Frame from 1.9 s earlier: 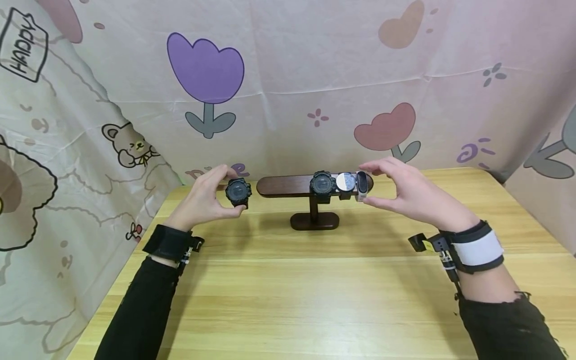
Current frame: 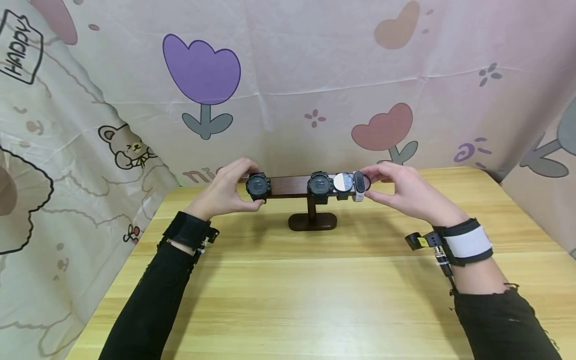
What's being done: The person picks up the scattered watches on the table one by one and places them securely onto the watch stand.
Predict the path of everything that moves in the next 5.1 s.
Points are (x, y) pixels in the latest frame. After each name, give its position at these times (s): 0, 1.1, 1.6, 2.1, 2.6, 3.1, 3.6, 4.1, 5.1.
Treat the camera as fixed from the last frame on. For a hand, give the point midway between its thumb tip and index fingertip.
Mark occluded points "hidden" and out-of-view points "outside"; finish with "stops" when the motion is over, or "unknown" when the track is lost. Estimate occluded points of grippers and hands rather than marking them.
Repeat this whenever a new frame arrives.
black digital sports watch: (258, 186) (275, 186) (281, 185) (287, 185) (292, 185) stops
left hand: (264, 190) (282, 189) (287, 190) (293, 189) (297, 190) (299, 191) (301, 191) (301, 191) (283, 192)

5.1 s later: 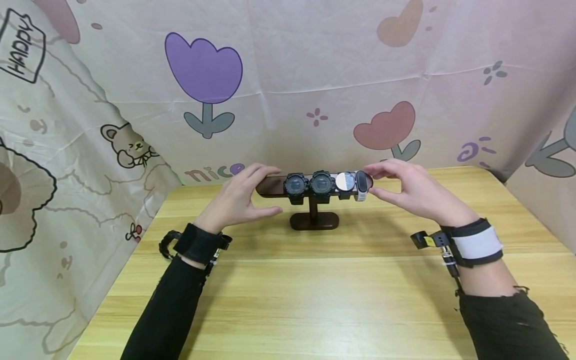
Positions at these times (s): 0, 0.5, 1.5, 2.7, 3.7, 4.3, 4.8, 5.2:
left hand: (285, 192) (266, 196) (229, 195) (202, 209) (182, 229) (181, 236) (179, 242) (180, 242)
right hand: (373, 181) (372, 179) (348, 198) (313, 234) (298, 255) (296, 258) stops

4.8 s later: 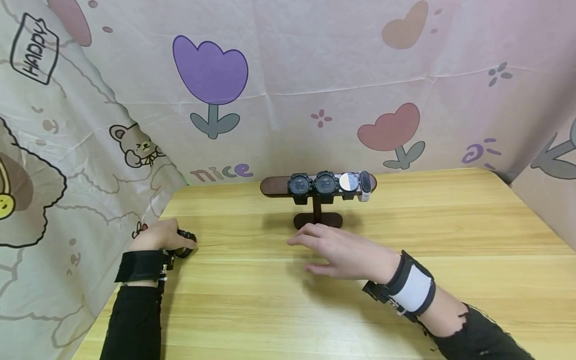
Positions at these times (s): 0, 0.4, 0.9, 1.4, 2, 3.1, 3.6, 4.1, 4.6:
black digital sports watch: (184, 243) (184, 242) (187, 238) (196, 225) (202, 208) (216, 199) (222, 200) (226, 200) (232, 196)
left hand: (185, 240) (186, 241) (190, 239) (199, 228) (205, 209) (220, 201) (225, 201) (231, 202) (238, 198)
right hand: (300, 259) (301, 259) (303, 257) (305, 255) (304, 256) (305, 254) (308, 248) (314, 239) (320, 230)

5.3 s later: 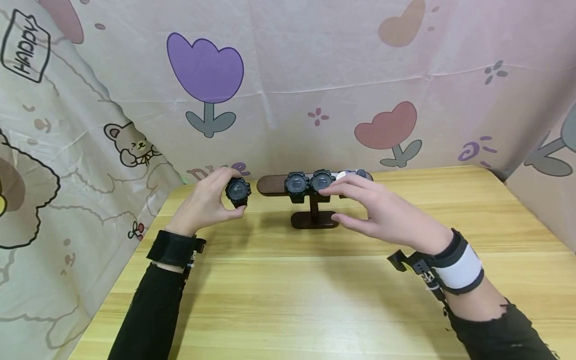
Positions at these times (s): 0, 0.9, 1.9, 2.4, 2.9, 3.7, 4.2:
black digital sports watch: (238, 191) (244, 188) (252, 187) (257, 187) (262, 186) (268, 186) (270, 186)
left hand: (245, 194) (252, 190) (259, 190) (264, 189) (271, 189) (277, 189) (280, 189)
right hand: (333, 208) (360, 182) (376, 179) (373, 183) stops

